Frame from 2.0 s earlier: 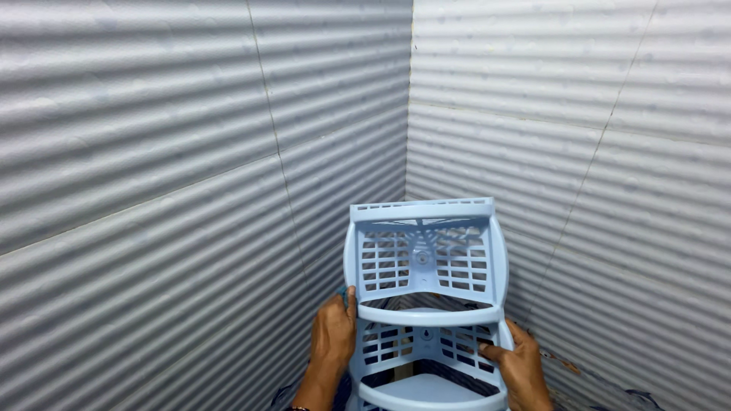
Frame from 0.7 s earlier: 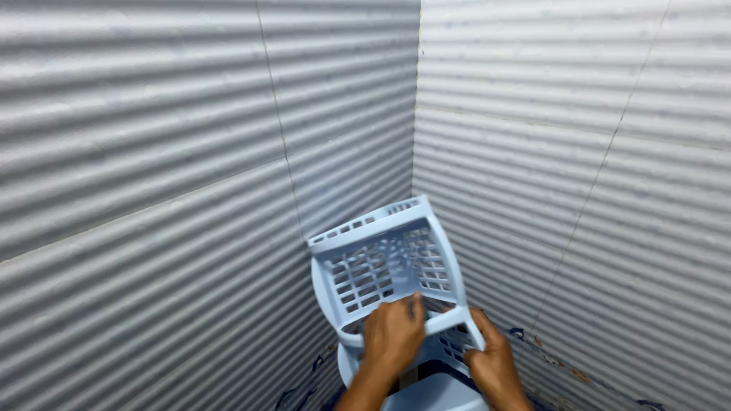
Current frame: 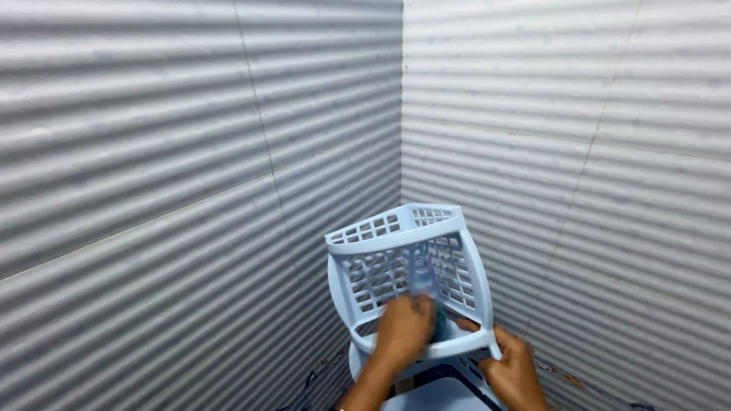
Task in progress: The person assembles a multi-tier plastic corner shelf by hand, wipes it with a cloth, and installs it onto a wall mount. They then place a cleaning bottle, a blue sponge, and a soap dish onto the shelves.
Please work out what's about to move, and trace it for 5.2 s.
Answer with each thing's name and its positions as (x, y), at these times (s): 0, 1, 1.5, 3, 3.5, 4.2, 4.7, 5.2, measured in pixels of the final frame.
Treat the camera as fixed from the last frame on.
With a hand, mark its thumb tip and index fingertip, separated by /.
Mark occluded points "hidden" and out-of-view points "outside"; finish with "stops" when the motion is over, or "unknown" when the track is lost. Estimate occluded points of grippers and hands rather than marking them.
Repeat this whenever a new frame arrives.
light blue plastic corner shelf: (416, 325) (399, 325) (416, 331) (422, 325) (470, 318) (432, 359) (408, 377) (407, 374)
teal cloth: (439, 320) (438, 270) (459, 257) (433, 252) (409, 301) (441, 303) (461, 333) (478, 356)
left hand: (425, 290)/(425, 308) (447, 277)/(435, 252) (456, 280)/(469, 251) (433, 265)/(432, 247) (415, 302)/(426, 288) (449, 322)/(446, 307) (454, 345)/(459, 331) (463, 365)/(476, 352)
right hand: (483, 368)/(466, 328) (472, 361)/(452, 337) (487, 355)/(473, 298) (472, 337)/(473, 293) (529, 306)/(533, 303) (493, 359)/(483, 335) (472, 376)/(464, 364) (475, 370)/(468, 369)

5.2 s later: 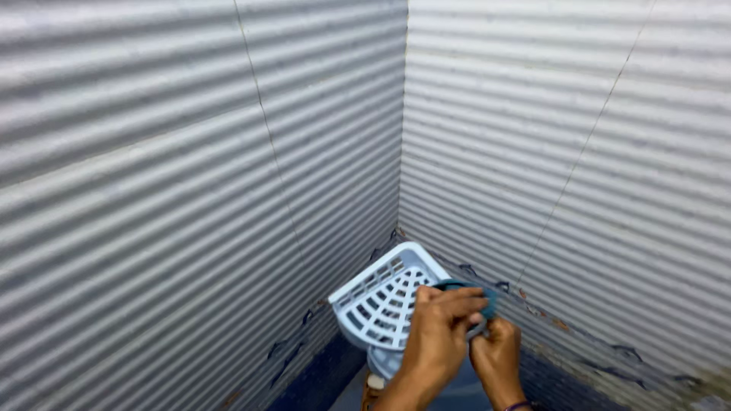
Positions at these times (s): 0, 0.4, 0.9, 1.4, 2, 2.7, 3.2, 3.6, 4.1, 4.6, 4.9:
light blue plastic corner shelf: (402, 322) (410, 334) (411, 334) (410, 335) (407, 346) (427, 353) (414, 340) (435, 344) (416, 344) (439, 333) (436, 335)
teal cloth: (480, 299) (443, 277) (423, 263) (413, 260) (440, 285) (454, 304) (479, 297) (389, 294) (449, 308) (470, 379) (464, 314)
left hand: (464, 309)/(477, 296) (432, 290)/(451, 274) (415, 275)/(427, 259) (398, 269)/(415, 250) (427, 306)/(441, 275) (431, 311)/(450, 288) (455, 312)/(472, 281) (380, 303)/(387, 275) (443, 326)/(449, 312) (444, 404)/(468, 395) (451, 326)/(459, 319)
right hand: (471, 318)/(464, 316) (473, 329)/(465, 313) (468, 329)/(459, 303) (466, 332)/(458, 304) (434, 362)/(438, 312) (455, 338)/(447, 312) (461, 333)/(454, 310) (466, 345)/(461, 304) (451, 309)/(448, 296) (478, 304)/(474, 298) (472, 301)/(468, 294)

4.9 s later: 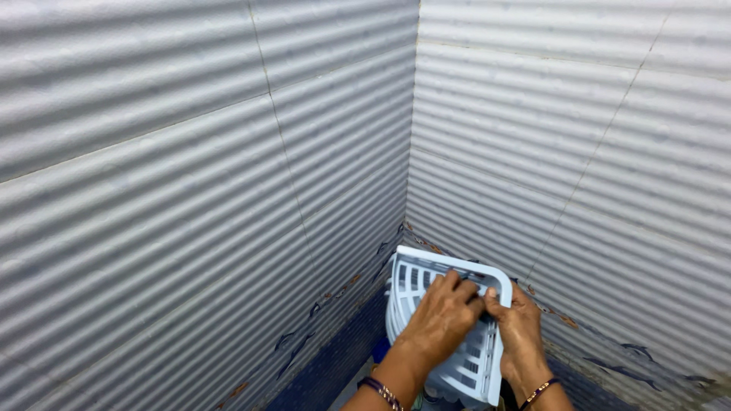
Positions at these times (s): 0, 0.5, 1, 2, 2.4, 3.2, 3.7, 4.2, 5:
light blue plastic corner shelf: (450, 320) (456, 318) (455, 314) (461, 304) (466, 301) (458, 295) (442, 273) (461, 238) (446, 33)
teal cloth: (480, 299) hidden hidden (438, 288) (450, 310) (407, 253) (387, 247) (401, 227) (328, 95)
left hand: (466, 311)/(475, 305) (411, 314)/(415, 279) (409, 280)/(413, 272) (428, 298)/(437, 288) (435, 313)/(442, 308) (399, 234)/(391, 239) (383, 217)/(389, 214) (384, 199)/(389, 208) (344, 77)/(330, 88)
right hand: (487, 288)/(483, 281) (486, 284)/(486, 269) (487, 283)/(486, 271) (492, 307)/(498, 269) (494, 306)/(500, 268) (502, 284)/(499, 251) (499, 296)/(491, 262) (524, 227)/(524, 224) outside

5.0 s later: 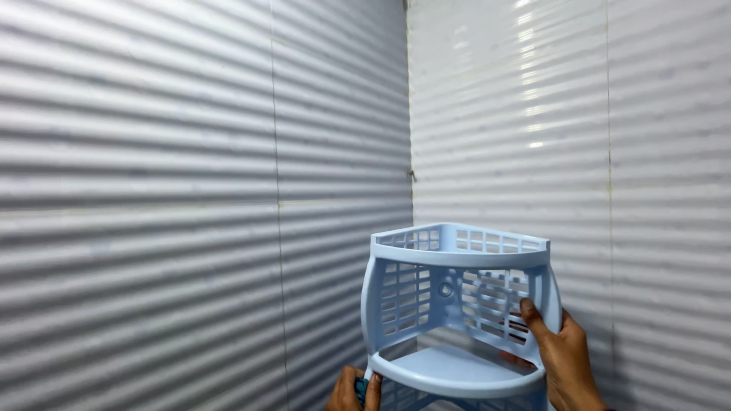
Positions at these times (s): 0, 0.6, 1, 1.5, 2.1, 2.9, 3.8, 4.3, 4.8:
light blue plastic corner shelf: (459, 348) (445, 240) (431, 199) (430, 190) (428, 194) (430, 200) (430, 210) (432, 217) (425, 229)
teal cloth: (361, 388) (372, 274) (362, 223) hidden hidden hidden hidden (396, 267) (426, 356)
left hand: (376, 373)/(363, 381) (386, 257)/(374, 269) (375, 212)/(362, 222) (378, 201)/(364, 208) (377, 207)/(362, 193) (375, 224)/(375, 186) (374, 232)/(374, 194) (401, 274)/(385, 251) (434, 359)/(411, 330)
right hand: (524, 304)/(524, 308) (487, 265)/(527, 229) (471, 229)/(505, 189) (468, 216)/(493, 179) (473, 221)/(487, 182) (474, 215)/(491, 181) (481, 229)/(479, 188) (476, 259)/(484, 229) (457, 337)/(462, 319)

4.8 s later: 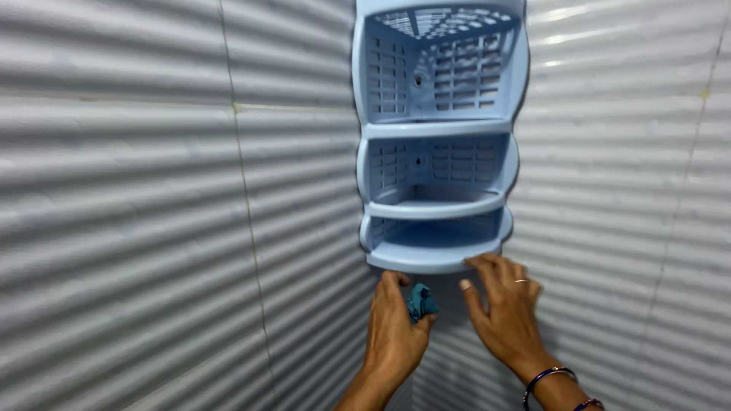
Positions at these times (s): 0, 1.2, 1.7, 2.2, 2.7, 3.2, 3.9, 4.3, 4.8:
teal cloth: (420, 303) outside outside outside outside outside outside outside hidden
left hand: (435, 315)/(407, 280) (637, 378)/outside outside outside outside outside outside outside outside
right hand: (463, 287)/(468, 264) outside outside outside outside outside outside outside outside

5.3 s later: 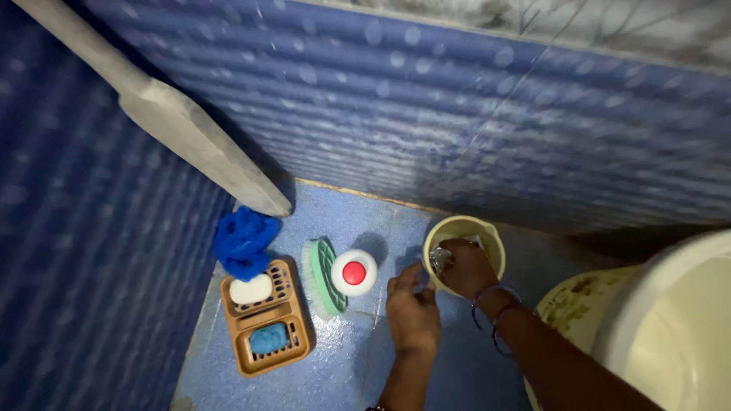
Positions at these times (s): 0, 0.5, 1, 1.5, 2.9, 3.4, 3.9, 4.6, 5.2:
bunch of silver sachets: (442, 257) (446, 259) (451, 260) (440, 237) (413, 252) (428, 261) (432, 267) (422, 245) (379, 64)
left hand: (430, 287)/(423, 266) (436, 276)/(420, 251) (419, 285)/(419, 256) (423, 270)/(420, 228) (405, 230)/(404, 221) (421, 259)/(416, 248) (426, 270)/(423, 259) (419, 245)/(396, 224) unknown
right hand: (443, 262)/(438, 246) (447, 267)/(445, 250) (461, 248)/(447, 238) (467, 214)/(460, 204) (445, 234)/(426, 222) (447, 256)/(445, 239) (445, 260)/(446, 249) (441, 231)/(425, 218) unknown

